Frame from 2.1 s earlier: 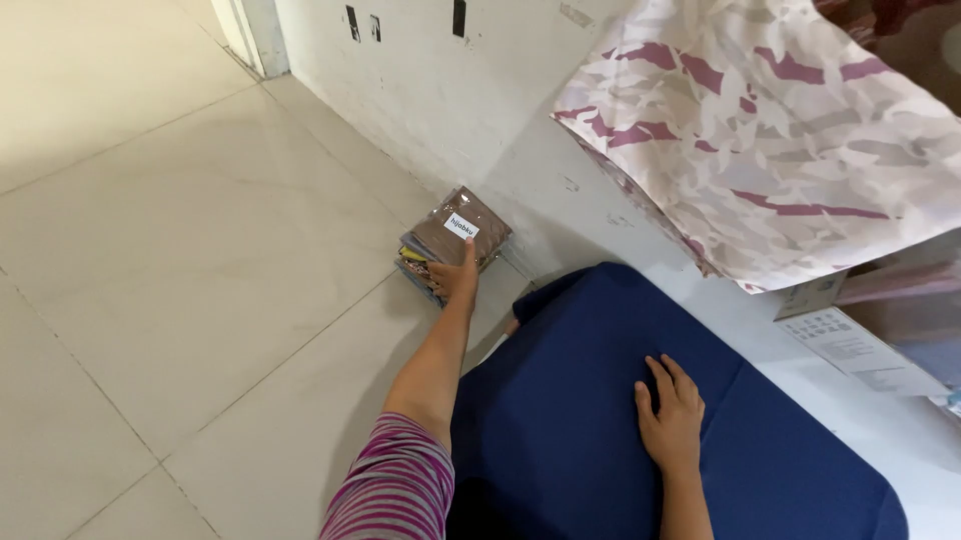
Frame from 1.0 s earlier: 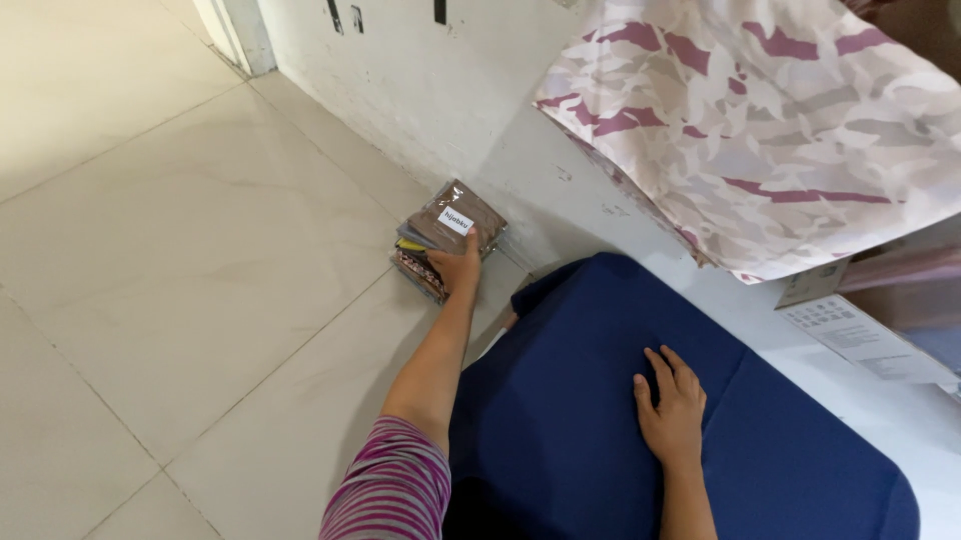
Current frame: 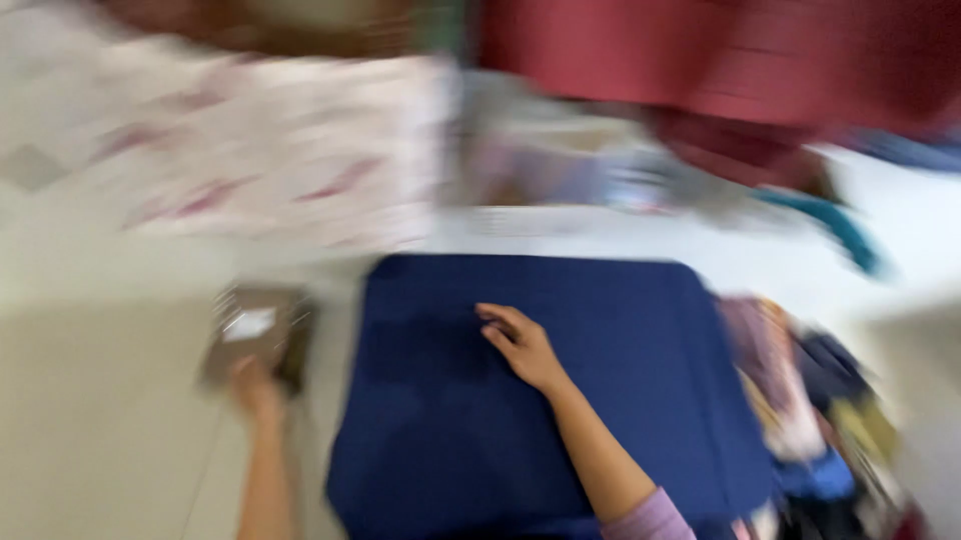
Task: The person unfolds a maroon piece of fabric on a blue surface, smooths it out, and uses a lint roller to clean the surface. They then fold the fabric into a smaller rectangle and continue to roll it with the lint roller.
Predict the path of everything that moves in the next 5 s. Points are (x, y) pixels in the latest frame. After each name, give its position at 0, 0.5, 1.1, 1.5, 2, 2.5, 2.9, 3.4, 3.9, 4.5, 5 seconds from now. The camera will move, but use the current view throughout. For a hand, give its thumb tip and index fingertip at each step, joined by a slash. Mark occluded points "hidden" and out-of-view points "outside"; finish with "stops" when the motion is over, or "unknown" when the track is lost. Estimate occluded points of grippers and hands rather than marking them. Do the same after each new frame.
maroon fabric: hidden (768, 374) (761, 334) (505, 259) (396, 342) (432, 332) (413, 340) (420, 335) (412, 355) (405, 367) (392, 405)
left hand: (244, 353)/(234, 364) (194, 388)/(193, 350) (368, 321)/(367, 299) (339, 335)/(345, 320) (347, 347)/(316, 329) (320, 341)/(314, 343) (272, 336)/(277, 346) (389, 359)/(389, 345) (297, 421)/(301, 444) (316, 383)/(304, 375) (231, 427)/(240, 402)
right hand: (487, 331)/(480, 309) (639, 299)/(633, 289) (725, 297)/(725, 306) (515, 343)/(508, 339) (395, 343)/(392, 304) (552, 306)/(553, 305) (477, 325)/(465, 297) (478, 318)/(474, 317) (510, 360)/(493, 355) (420, 415)/(405, 421) (394, 288)/(390, 275)

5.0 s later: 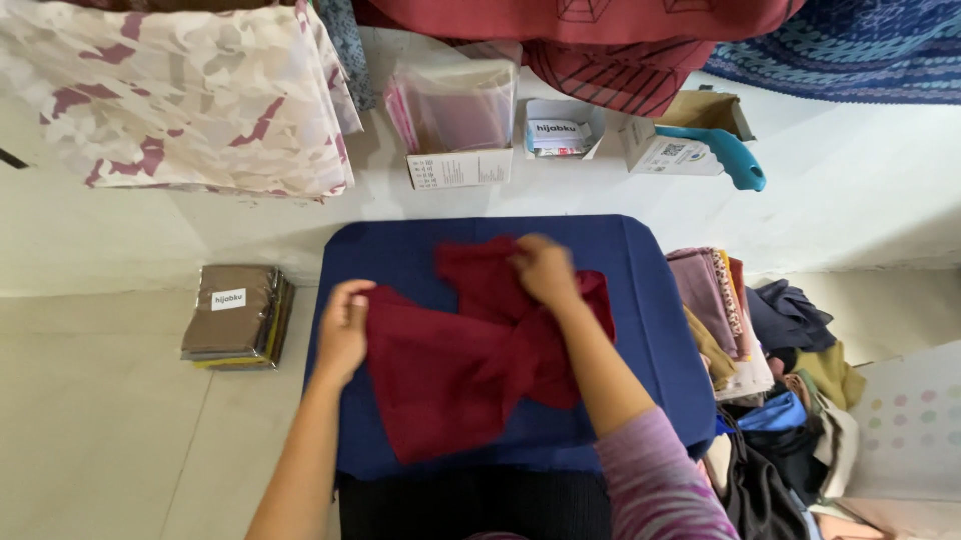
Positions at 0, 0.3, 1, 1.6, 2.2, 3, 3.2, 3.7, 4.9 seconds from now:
maroon fabric: (473, 348) (472, 284) (465, 288) (474, 285) (470, 290) (466, 290) (464, 288) (457, 294) (465, 294)
left hand: (353, 297)/(368, 282) (293, 267)/(295, 255) (354, 342)/(356, 342) (339, 272)/(341, 273) (359, 273)/(357, 249) (331, 384)/(337, 362) (329, 398)/(336, 380) (337, 375)/(330, 381) (358, 331)/(363, 335)
right hand: (520, 258)/(522, 246) (662, 253)/(665, 254) (572, 304)/(565, 294) (431, 312)/(423, 287) (370, 290)/(366, 282) (370, 370)/(360, 350) (361, 368)/(353, 352) (507, 236)/(507, 237) (510, 232)/(503, 231)

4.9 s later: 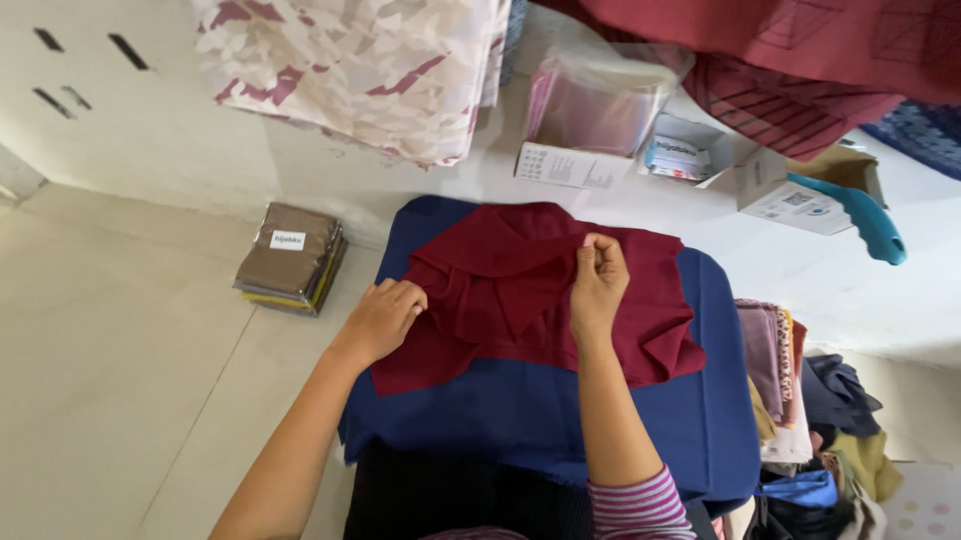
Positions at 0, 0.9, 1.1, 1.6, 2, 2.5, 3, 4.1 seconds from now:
maroon fabric: (533, 295) (558, 293) (562, 294) (558, 293) (526, 292) (510, 296) (510, 318) (559, 318)
left hand: (418, 306)/(421, 311) (497, 259)/(498, 259) (501, 254)/(500, 253) (487, 230)/(488, 230) (347, 143)/(355, 144) (190, 48)/(166, 34) (355, 280)/(368, 264) (483, 251)/(493, 243)
right hand: (594, 244)/(587, 242) (503, 239)/(505, 243) (501, 242)/(502, 244) (478, 279)/(502, 236) (593, 297)/(592, 259) (763, 293)/(766, 292) (587, 358)/(574, 322) (548, 302)/(555, 281)

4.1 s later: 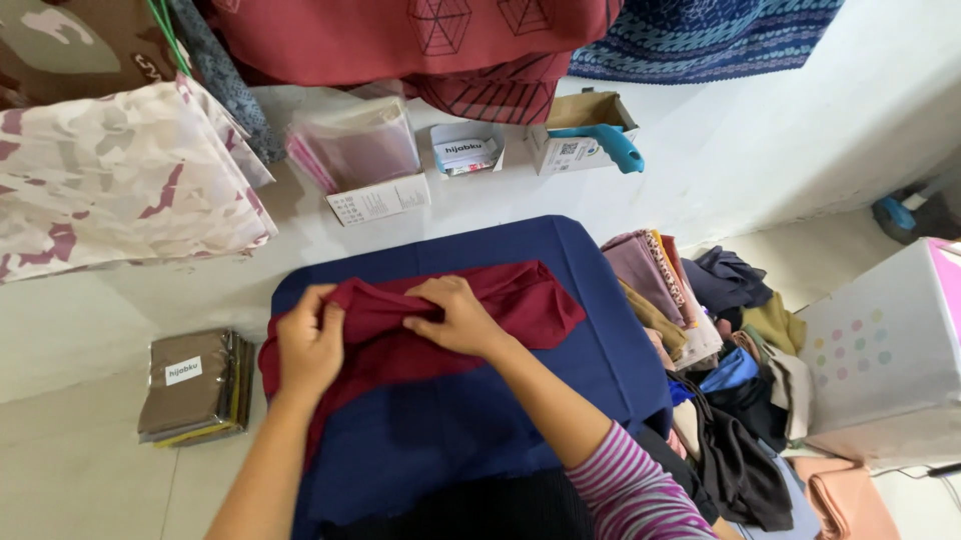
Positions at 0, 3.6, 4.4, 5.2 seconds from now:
maroon fabric: (428, 330) (390, 315) (416, 336) (427, 348)
right hand: (412, 320)/(407, 301) (830, 165)/(830, 174) (826, 170)/(816, 184) (453, 370)/(451, 360)

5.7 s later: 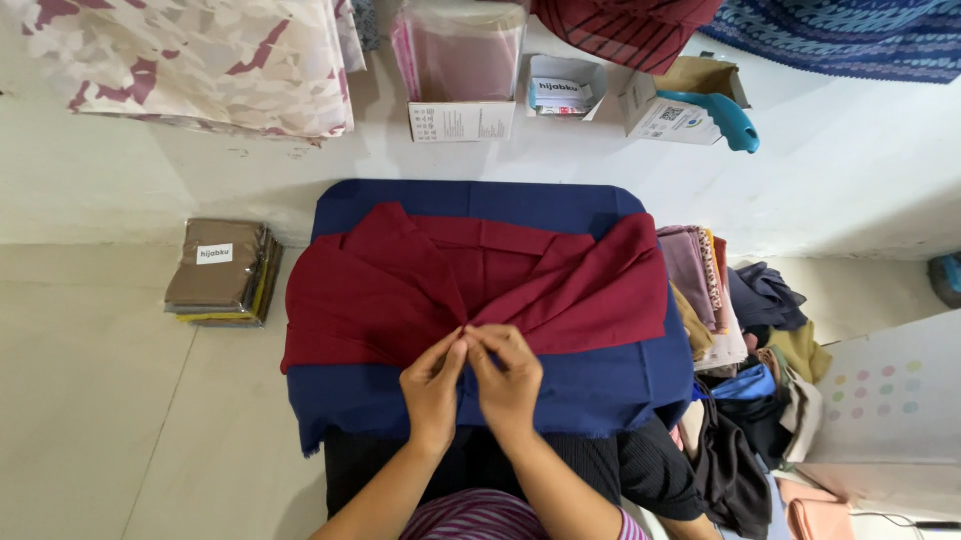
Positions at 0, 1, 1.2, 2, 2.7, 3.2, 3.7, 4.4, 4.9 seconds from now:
maroon fabric: (478, 285) (445, 295) (438, 293) (506, 297) (504, 283) (483, 301) (472, 297) (489, 286) (494, 282)
left hand: (464, 346)/(460, 329) (331, 390)/(345, 383) (207, 364)/(230, 353) (244, 188)/(261, 191) (359, 150)/(370, 159) (376, 200)/(377, 195) (380, 214)/(378, 211) (386, 206)/(390, 200) (390, 202)/(393, 207)
right hand: (470, 340)/(466, 329) (515, 206)/(505, 201) (596, 167)/(589, 156) (887, 122)/(850, 106) (727, 244)/(735, 228) (500, 304)/(502, 296) (465, 186)/(459, 180) (407, 225)/(406, 200) (401, 219)/(403, 216)

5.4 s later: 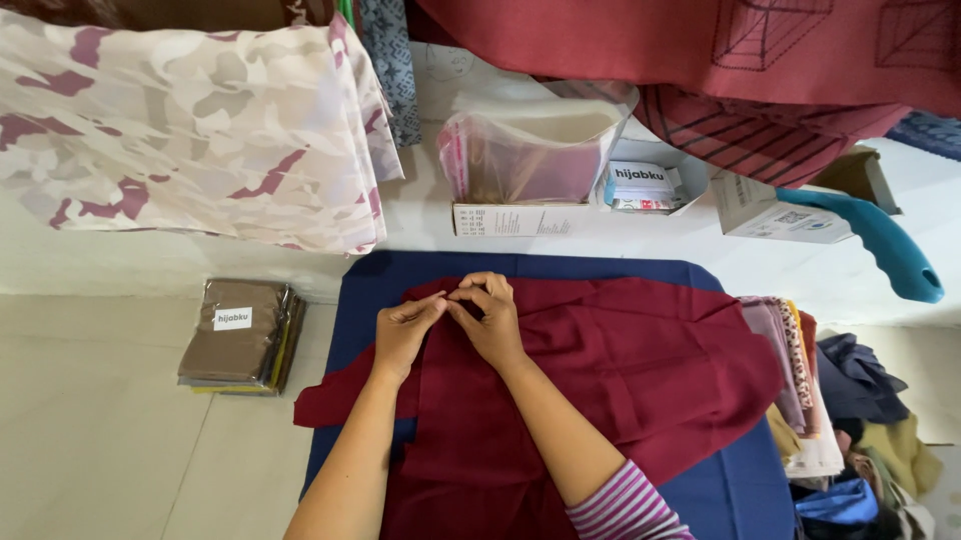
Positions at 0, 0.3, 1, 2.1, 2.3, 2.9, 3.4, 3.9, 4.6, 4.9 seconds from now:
maroon fabric: (548, 393) (541, 395) (518, 406) (518, 531) outside (611, 444) outside outside (596, 452) (559, 414)
left hand: (447, 302)/(444, 294) (426, 299)/(430, 295) (317, 305)/(325, 302) (135, 282)/(157, 271) (45, 184)/(80, 187) unknown
right hand: (445, 302)/(451, 302) (441, 316)/(456, 314) (724, 362)/(719, 336) outside outside outside unknown

